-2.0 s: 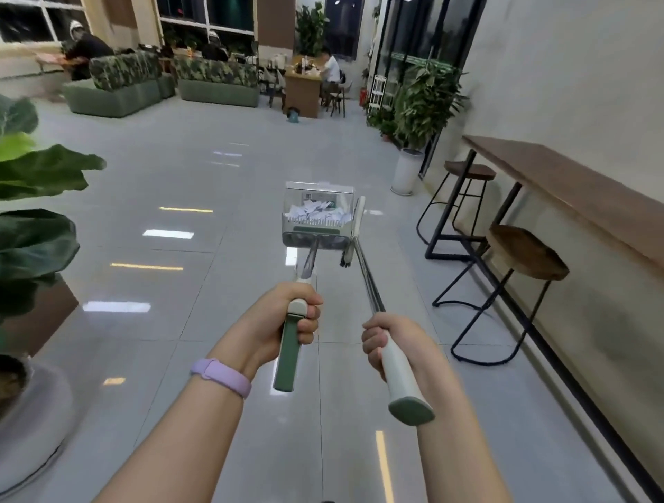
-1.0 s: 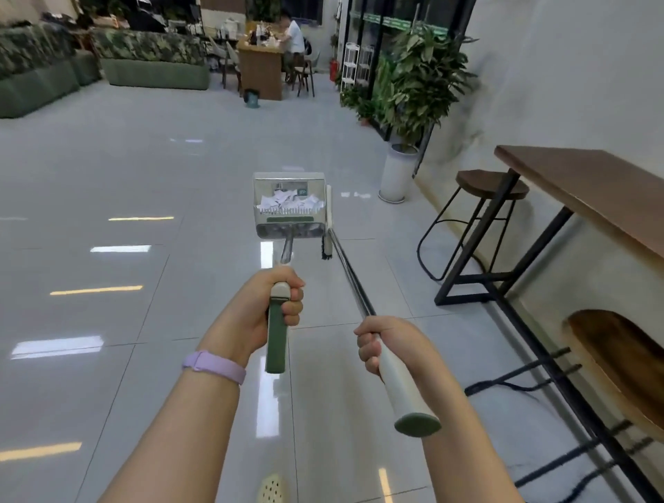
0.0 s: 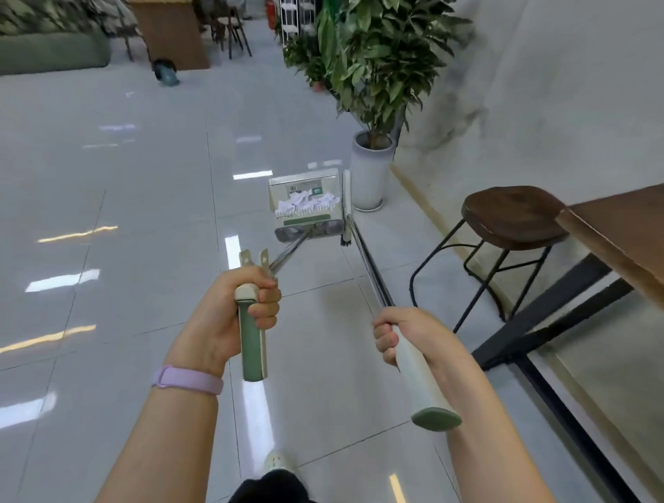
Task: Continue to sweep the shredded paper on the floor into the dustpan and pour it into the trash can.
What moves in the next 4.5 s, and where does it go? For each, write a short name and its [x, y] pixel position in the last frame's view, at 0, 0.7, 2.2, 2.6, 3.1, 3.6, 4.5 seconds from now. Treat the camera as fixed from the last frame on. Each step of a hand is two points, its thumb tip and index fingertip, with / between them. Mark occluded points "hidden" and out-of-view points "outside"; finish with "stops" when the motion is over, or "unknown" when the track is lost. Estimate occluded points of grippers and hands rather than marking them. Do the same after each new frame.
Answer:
long-handled dustpan with green grip: [307, 220] [267, 92] [220, 7] [206, 2] outside outside outside
broom with white grip and metal shaft: [381, 290] [302, 124] [241, 20] [224, 1] outside outside outside
pile of shredded white paper: [307, 203] [267, 85] [220, 4] outside outside outside outside
left hand: [279, 287]/[263, 281] [274, 123]/[265, 116] [222, 18]/[219, 15] [212, 11]/[210, 9] outside outside outside
right hand: [372, 327]/[385, 323] [296, 137]/[300, 133] [243, 28]/[244, 23] outside/[231, 8] [215, 0]/outside outside outside

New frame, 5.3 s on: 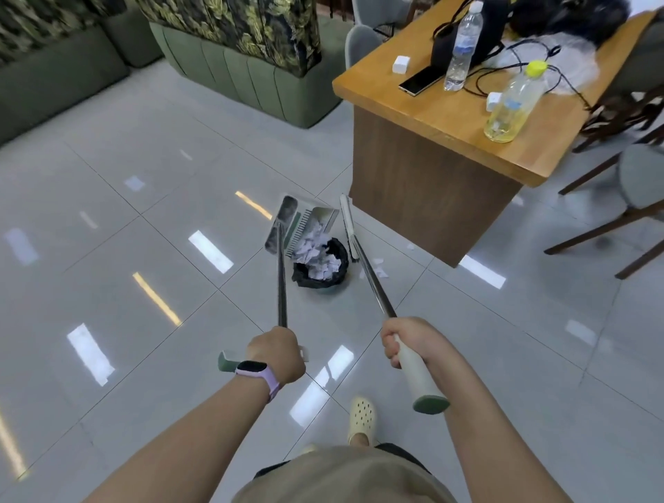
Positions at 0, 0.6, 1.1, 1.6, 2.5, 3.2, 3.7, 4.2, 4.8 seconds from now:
long-handled dustpan with green grip: [290, 228] [282, 223] [267, 221] [244, 291] [364, 277] [377, 269] [345, 275] [322, 313] [312, 331]
broom with white grip and metal shaft: [382, 299] [381, 318] [373, 321] [412, 317] [445, 225] [451, 261] [416, 258] [359, 285] [332, 279]
pile of shredded white paper: [313, 249] [320, 263] stops
few small white paper scraps: [376, 270] [376, 270] [376, 270] [376, 270] [376, 270] [362, 285] [351, 288] stops
left hand: [289, 354]/[287, 353] [271, 354]/[266, 348] [250, 363]/[244, 356] [236, 347]/[230, 344] [337, 322]/[332, 320] [375, 296]/[373, 296] [350, 298]/[348, 298] [310, 338]/[305, 337] [307, 365]/[301, 367]
right hand: [387, 343]/[394, 342] [385, 363]/[394, 362] [378, 367]/[384, 366] [416, 358]/[416, 360] [458, 247]/[454, 250] [490, 285]/[490, 283] [443, 281]/[441, 283] [386, 309]/[385, 314] [364, 293]/[362, 297]

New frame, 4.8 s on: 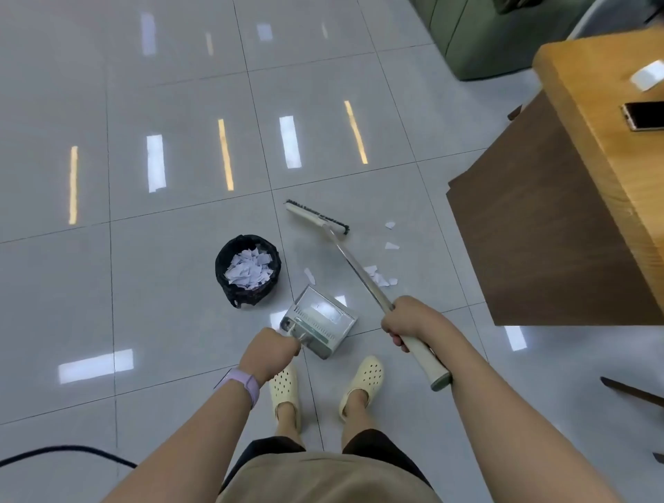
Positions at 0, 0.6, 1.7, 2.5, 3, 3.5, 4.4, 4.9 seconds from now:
long-handled dustpan with green grip: [319, 323] [364, 305] [341, 305] [383, 271] [380, 286] [378, 283] [384, 285] [377, 289]
broom with white grip and metal shaft: [373, 288] [458, 254] [427, 275] [439, 260] [429, 329] [490, 296] [436, 350] [461, 357]
few small white paper scraps: [381, 276] [381, 276] [381, 276] [381, 276] [391, 286] [405, 277] hidden hidden
left hand: [292, 351]/[284, 351] [338, 329]/[332, 333] [301, 325]/[298, 325] [376, 294]/[382, 297] [366, 293]/[364, 298] [362, 296]/[360, 302] [370, 289]/[365, 291] [361, 305]/[358, 309]
right hand: [395, 328]/[391, 329] [468, 294]/[465, 299] [438, 320]/[447, 313] [445, 288]/[445, 295] [458, 373]/[465, 381] [499, 326]/[501, 339] [458, 388]/[473, 402] [482, 404]/[497, 423]

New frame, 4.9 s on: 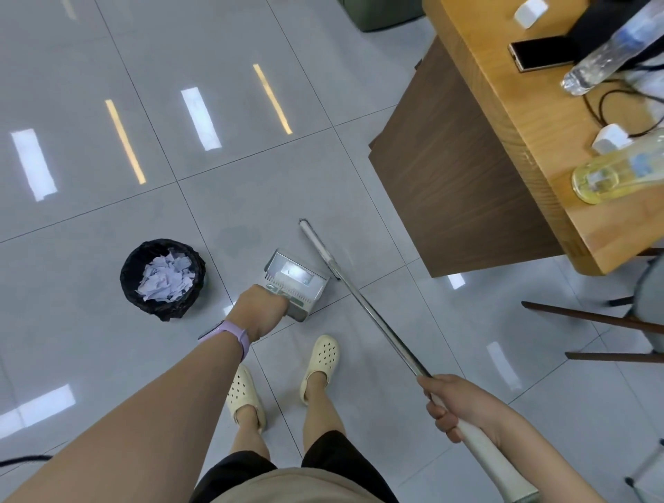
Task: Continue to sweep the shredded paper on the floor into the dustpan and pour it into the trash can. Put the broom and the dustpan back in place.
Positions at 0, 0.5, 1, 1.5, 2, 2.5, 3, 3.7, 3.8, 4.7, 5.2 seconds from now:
long-handled dustpan with green grip: [295, 284] [263, 305] [223, 335] [210, 387] outside outside [41, 451] [44, 500] outside [304, 406] [301, 408]
broom with white grip and metal shaft: [392, 336] [373, 365] [357, 387] [348, 365] [280, 449] [228, 494] [257, 502] outside outside [332, 485] [332, 499]
left hand: [280, 306]/[277, 313] [256, 386]/[250, 389] [193, 430]/[180, 430] outside outside outside outside outside outside [337, 470]/[340, 476] outside
right hand: [417, 380]/[432, 396] [401, 401]/[420, 424] [389, 454]/[406, 484] [363, 401]/[380, 418] [298, 486]/[305, 486] outside outside outside outside outside outside

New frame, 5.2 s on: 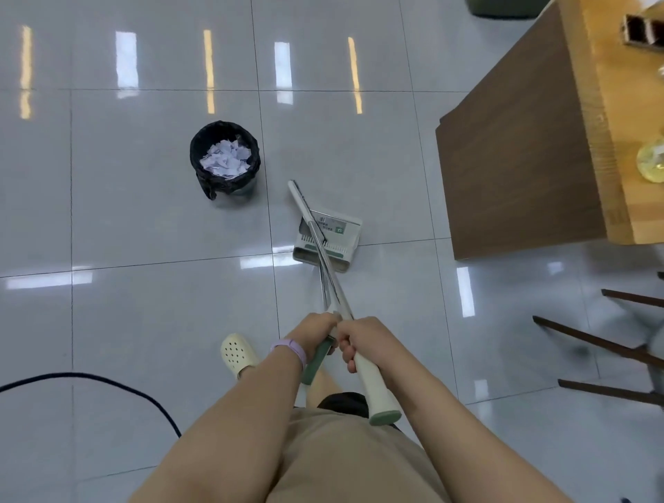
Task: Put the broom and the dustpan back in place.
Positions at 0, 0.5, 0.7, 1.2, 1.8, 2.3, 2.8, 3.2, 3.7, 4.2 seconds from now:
long-handled dustpan with green grip: [328, 241] [318, 240] [317, 243] [318, 249] [327, 228] [330, 170] [326, 173] [322, 168] [317, 170] [319, 163]
broom with white grip and metal shaft: [338, 292] [351, 303] [344, 322] [344, 327] [370, 200] [353, 189] [344, 214] [338, 216] [354, 209] [351, 207]
left hand: [333, 331]/[338, 335] [353, 323]/[347, 331] [365, 305]/[360, 325] [353, 304]/[361, 323] [354, 227]/[362, 237] [339, 214]/[346, 221] [342, 207]/[346, 223] [339, 206]/[348, 222] [354, 201]/[361, 213] [354, 206]/[361, 221]
right hand: [342, 344]/[337, 346] [350, 357]/[347, 353] [352, 379]/[344, 379] [346, 378]/[343, 377] [372, 231]/[366, 234] [366, 217]/[367, 218] [361, 241]/[356, 245] [352, 246]/[347, 251] [366, 247]/[362, 247] [365, 247]/[367, 250]

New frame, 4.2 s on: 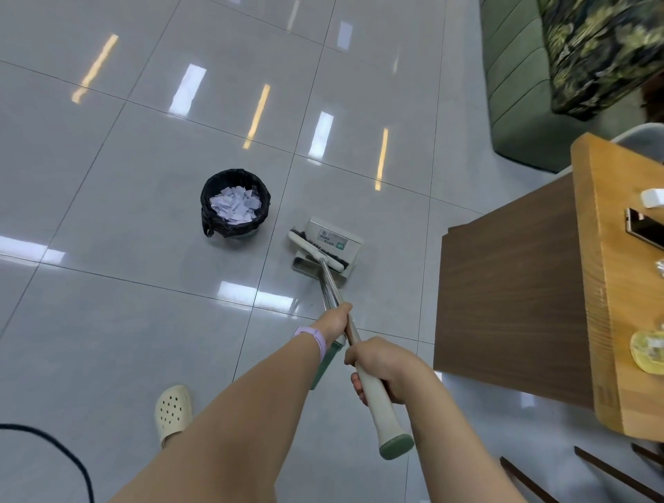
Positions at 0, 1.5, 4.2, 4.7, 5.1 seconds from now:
broom with white grip and metal shaft: [348, 319] [367, 209] stops
small trash can with black liner: [236, 204] [236, 204] [234, 198] outside outside
pile of shredded white paper: [236, 204] [236, 204] [233, 195] outside outside
left hand: [350, 304]/[352, 320] [325, 253]/[331, 217] [204, 175]/[199, 182] outside outside
right hand: [350, 364]/[350, 366] [380, 273]/[394, 250] [266, 193]/[266, 194] outside outside

